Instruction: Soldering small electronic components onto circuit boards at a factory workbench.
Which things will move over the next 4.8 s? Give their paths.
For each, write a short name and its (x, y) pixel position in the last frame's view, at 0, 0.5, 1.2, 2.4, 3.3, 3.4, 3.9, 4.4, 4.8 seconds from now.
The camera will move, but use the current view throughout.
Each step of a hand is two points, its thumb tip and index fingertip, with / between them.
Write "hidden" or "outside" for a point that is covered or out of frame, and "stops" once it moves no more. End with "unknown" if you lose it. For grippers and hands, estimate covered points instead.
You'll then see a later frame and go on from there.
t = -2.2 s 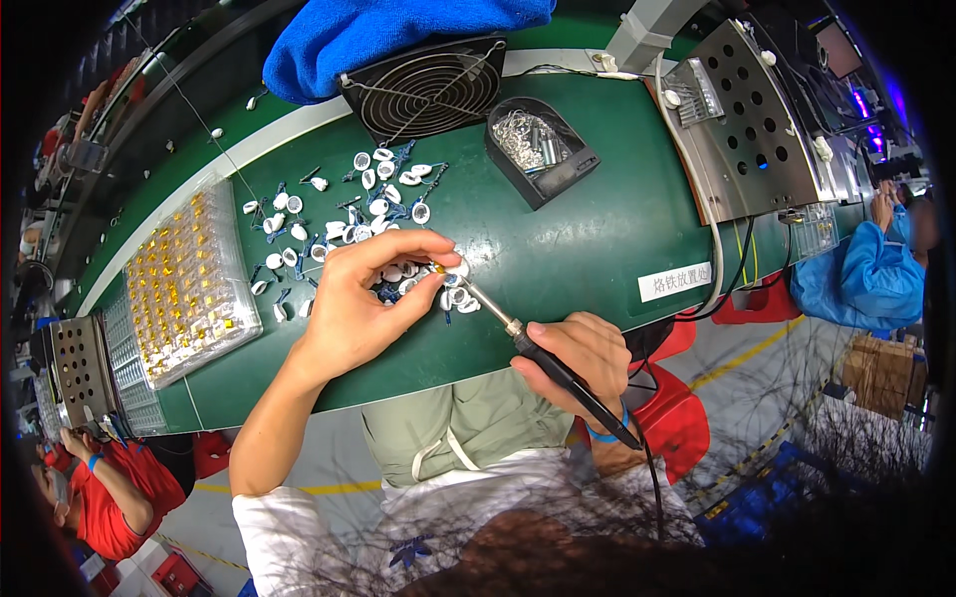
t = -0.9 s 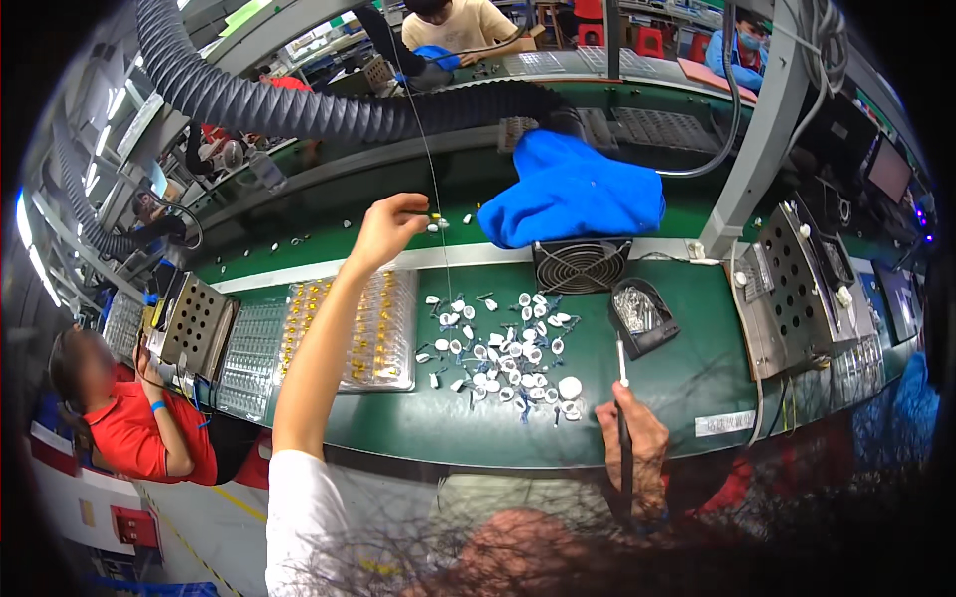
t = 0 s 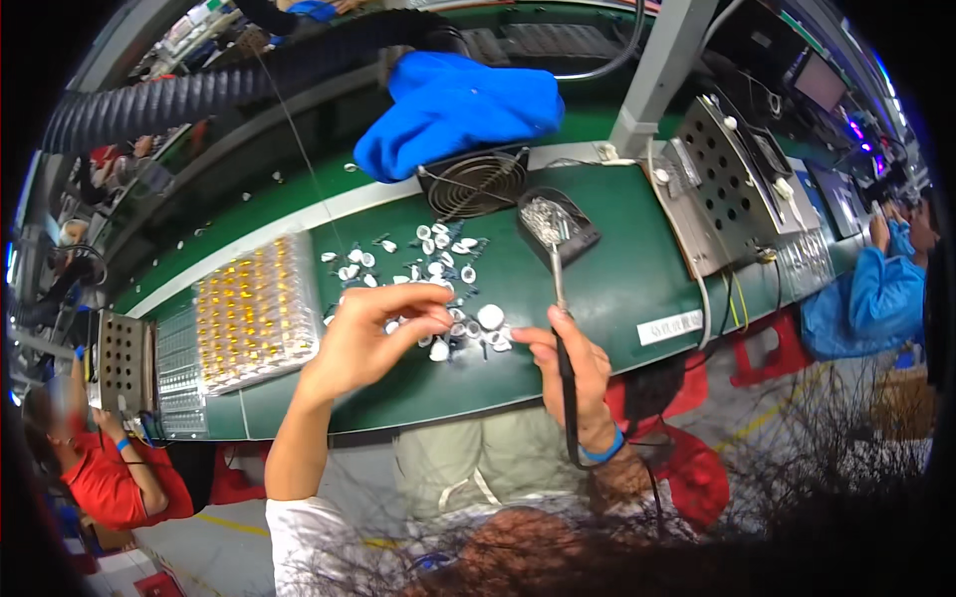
black-handled soldering iron: (565, 351) (529, 357) (549, 349) (558, 352) (575, 398) (568, 398) (555, 400) (559, 398) (566, 399)
white earbud shell with circuit strip: (456, 315) (485, 323) (495, 324) stops
gold button cell: hidden hidden hidden (249, 253) (496, 306) (495, 307) (487, 301) stops
left hand: (431, 323)/(439, 292) (481, 320)/(487, 303) (260, 203)/(277, 187) (255, 256)/(258, 245) (479, 322)/(484, 311) (479, 324)/(484, 313) (479, 325)/(486, 313) (479, 326)/(486, 315) (476, 329)/(489, 305)
right hand: (537, 345)/(551, 306) (506, 356)/(498, 334) (515, 362)/(516, 331) (525, 350)/(531, 326) (539, 394)/(564, 365) (536, 393)/(559, 367) (522, 395)/(545, 367) (524, 396)/(548, 367) (532, 398)/(555, 370)

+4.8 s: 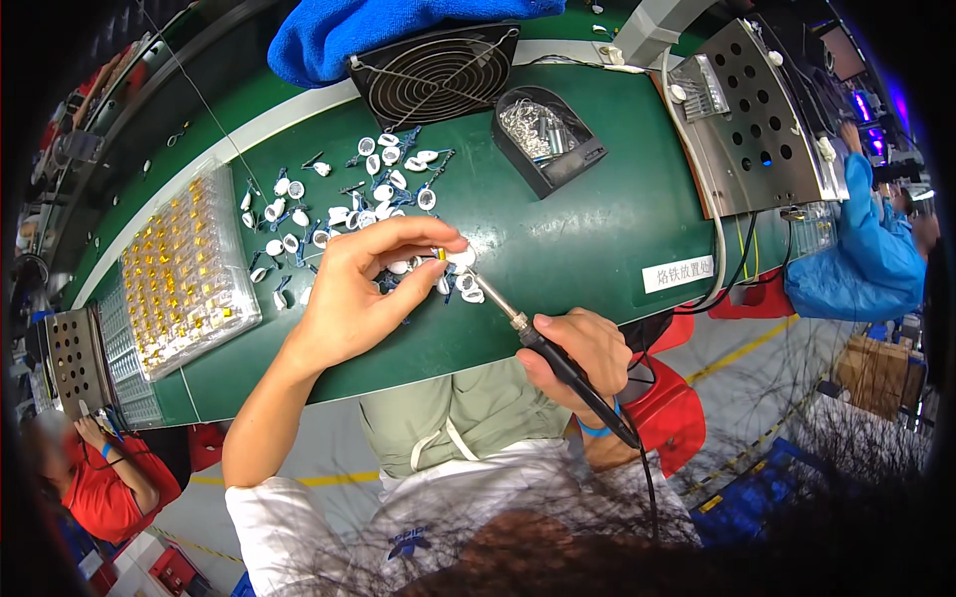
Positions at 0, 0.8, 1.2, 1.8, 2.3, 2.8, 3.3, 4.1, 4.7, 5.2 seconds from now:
black-handled soldering iron: (553, 357) (542, 358) (546, 360) (590, 252) (531, 288) (554, 296) (551, 308) (531, 292) (548, 303) (565, 335)
white earbud shell with circuit strip: (459, 258) (458, 260) (459, 259) (370, 261) (589, 8) stops
gold button cell: (442, 254) (442, 256) (442, 257) (376, 240) (612, 10) stops
white earbud shell with circuit strip: hidden hidden hidden hidden hidden (173, 140) (458, 261) stops
gold button cell: hidden hidden hidden hidden hidden hidden hidden hidden (161, 252) (367, 197)
left hand: (434, 267)/(451, 235) (434, 270)/(450, 226) (431, 269)/(450, 226) (356, 248)/(365, 226) (172, 128)/(175, 116) (172, 145)/(175, 137) (438, 265)/(441, 258) (170, 249)/(167, 233) (160, 254)/(160, 239) (345, 209)/(355, 190)
right hand: (510, 354)/(539, 319) (497, 354)/(527, 319) (502, 357)/(531, 321) (561, 234)/(576, 181) (495, 288)/(503, 248) (515, 285)/(536, 249) (515, 285)/(520, 265) (485, 295)/(486, 260) (490, 305)/(506, 267) (523, 330)/(540, 286)

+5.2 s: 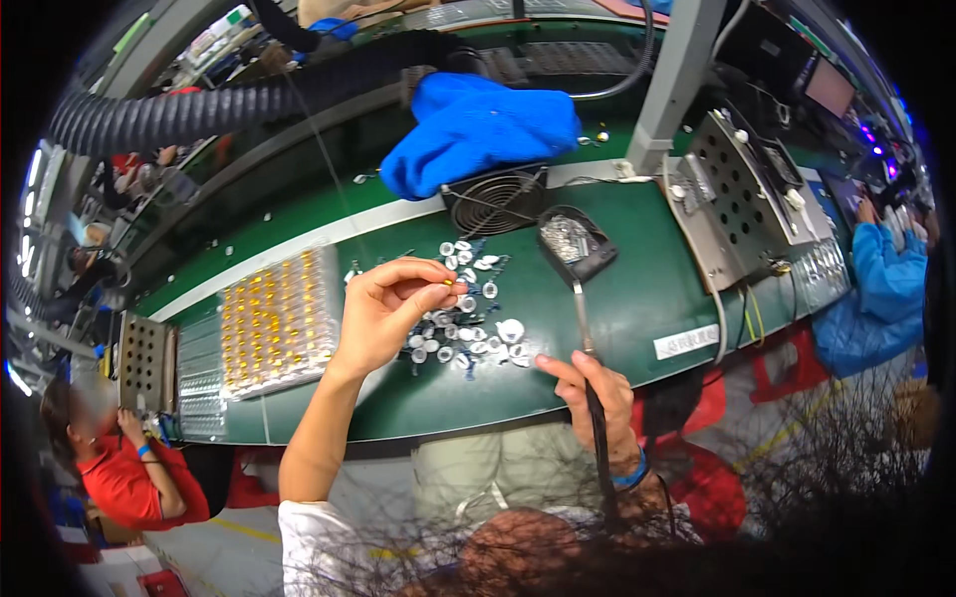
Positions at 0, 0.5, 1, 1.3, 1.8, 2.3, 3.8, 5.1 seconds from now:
black-handled soldering iron: (592, 388) (592, 401) (581, 406) (578, 406) (592, 404) (593, 401) (586, 403) (612, 331)
white earbud shell with circuit strip: (509, 333) (509, 333) (509, 333) (509, 333) (509, 333) (517, 332) (517, 333) (456, 313)
gold button cell: (451, 282) (504, 324) (509, 329) (508, 329) (511, 333) (507, 330) (508, 333) (457, 308)
left hand: (435, 289)/(443, 276) (494, 332)/(502, 320) (497, 335)/(505, 325) (499, 334)/(504, 323) (500, 339)/(506, 327) (501, 339)/(512, 313) (503, 340)/(519, 310) (449, 322)/(456, 303)
right hand: (560, 387)/(571, 349) (557, 395)/(580, 369) (546, 402)/(567, 374) (545, 403)/(566, 375) (555, 405)/(577, 374) (556, 401)/(577, 371) (547, 402)/(568, 371) (598, 313)/(606, 277)

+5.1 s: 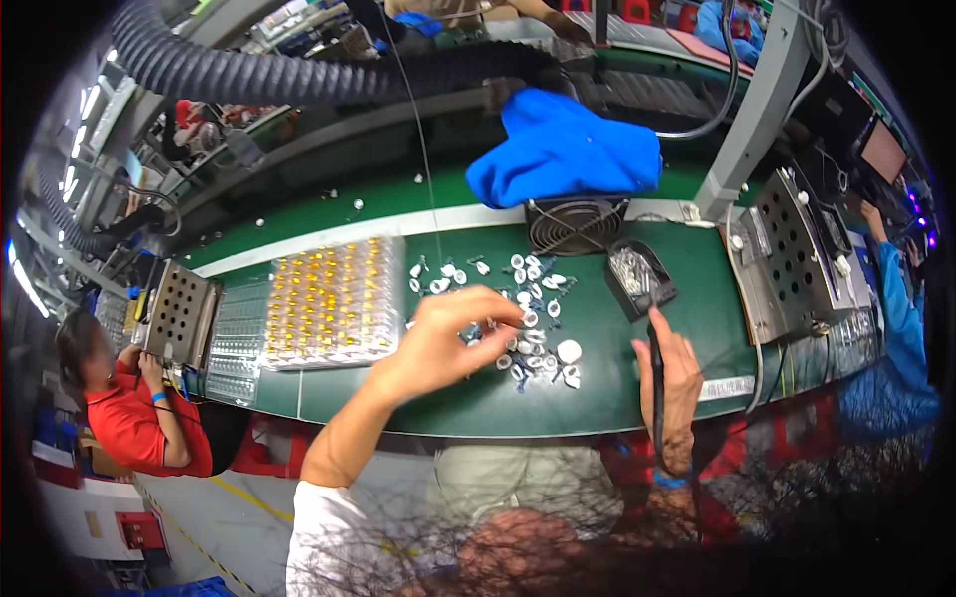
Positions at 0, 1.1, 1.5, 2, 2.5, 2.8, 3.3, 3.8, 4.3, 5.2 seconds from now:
black-handled soldering iron: (657, 366) (642, 378) (640, 375) (646, 383) (601, 388) (598, 387) (614, 380) (620, 388) (645, 408) (620, 431)
white earbud shell with circuit strip: (515, 324) (457, 180) hidden hidden hidden hidden hidden hidden hidden hidden
white earbud shell with circuit strip: hidden hidden (372, 202) (496, 302) (558, 348) (568, 351) stops
gold button cell: hidden hidden hidden hidden hidden hidden (321, 268) (443, 269) (544, 312) (563, 348)
left hand: (508, 332)/(519, 315) (398, 181)/(401, 175) (364, 207)/(364, 206) (466, 306)/(472, 298) (537, 354)/(552, 343) (493, 344)/(513, 329) (324, 274)/(326, 261) (423, 288)/(435, 269) (529, 318)/(542, 307) (552, 351)/(560, 341)
right hand: (647, 346)/(660, 313) (618, 373)/(639, 346) (615, 368)/(636, 342) (628, 375)/(643, 346) (586, 380)/(580, 369) (583, 387)/(575, 368) (584, 377)/(588, 358) (584, 385)/(592, 366) (614, 411)/(633, 378) (589, 421)/(613, 398)

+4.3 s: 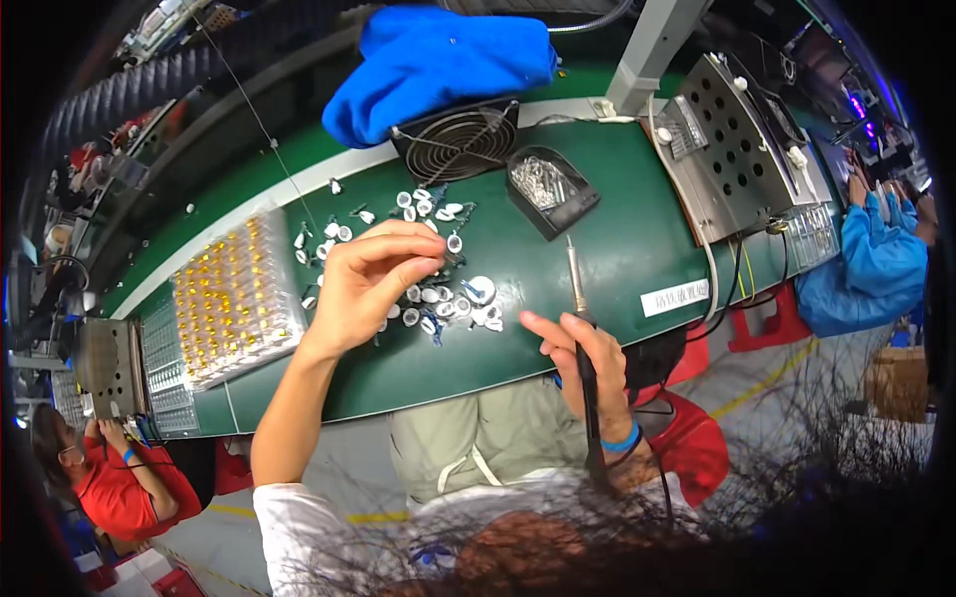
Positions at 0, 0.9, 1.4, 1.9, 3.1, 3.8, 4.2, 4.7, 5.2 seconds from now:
black-handled soldering iron: (584, 346) (562, 372) (560, 374) (563, 372) (561, 374) (561, 375) (563, 371) (599, 281) (553, 316)
white earbud shell with circuit strip: (478, 291) (478, 291) (478, 291) (478, 291) (480, 295) (481, 297) (481, 292) (369, 268) hidden
gold button cell: (444, 257) (476, 292) (476, 293) (477, 293) (478, 289) (479, 290) (480, 285) (364, 263) hidden
left hand: (428, 268)/(439, 252) (464, 298)/(471, 285) (462, 299)/(473, 283) (464, 299)/(472, 286) (465, 297)/(475, 281) (463, 296)/(476, 282) (464, 293)/(476, 278) (351, 275)/(355, 259) (270, 160)/(255, 166)
right hand: (549, 355)/(562, 314) (525, 367)/(546, 337) (525, 368)/(544, 338) (528, 370)/(548, 339) (526, 370)/(543, 340) (526, 374)/(542, 342) (529, 372)/(545, 335) (571, 278)/(576, 235) (525, 314)/(530, 277)

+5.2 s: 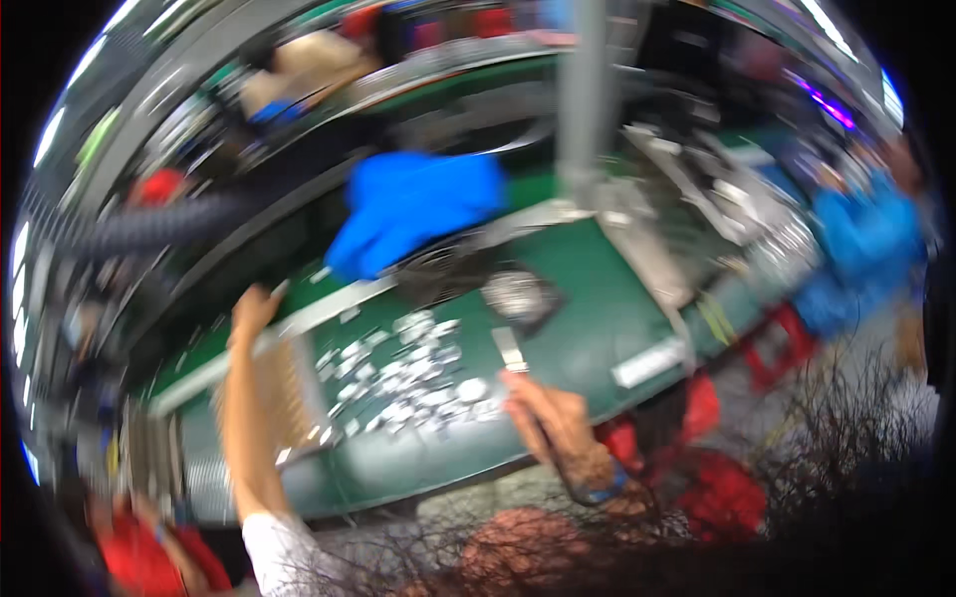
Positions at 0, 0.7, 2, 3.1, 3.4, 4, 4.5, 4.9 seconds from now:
black-handled soldering iron: (529, 400) (508, 407) (522, 401) (572, 440) (559, 452) (541, 459) stops
white earbud shell with circuit strip: hidden (344, 393) (464, 396) stops
gold button cell: hidden hidden hidden (439, 368) (451, 379) (464, 392) stops
left hand: (276, 294)/(263, 299) (333, 395)/(337, 395) (239, 377)/(240, 362) (429, 377)/(436, 360) (442, 386)/(444, 375) (456, 400)/(457, 389) stops
right hand: (506, 404)/(501, 373) (492, 407)/(496, 374) (495, 407)/(484, 387) (550, 458)/(555, 412) (527, 463)/(540, 416) (518, 458)/(524, 431) stops

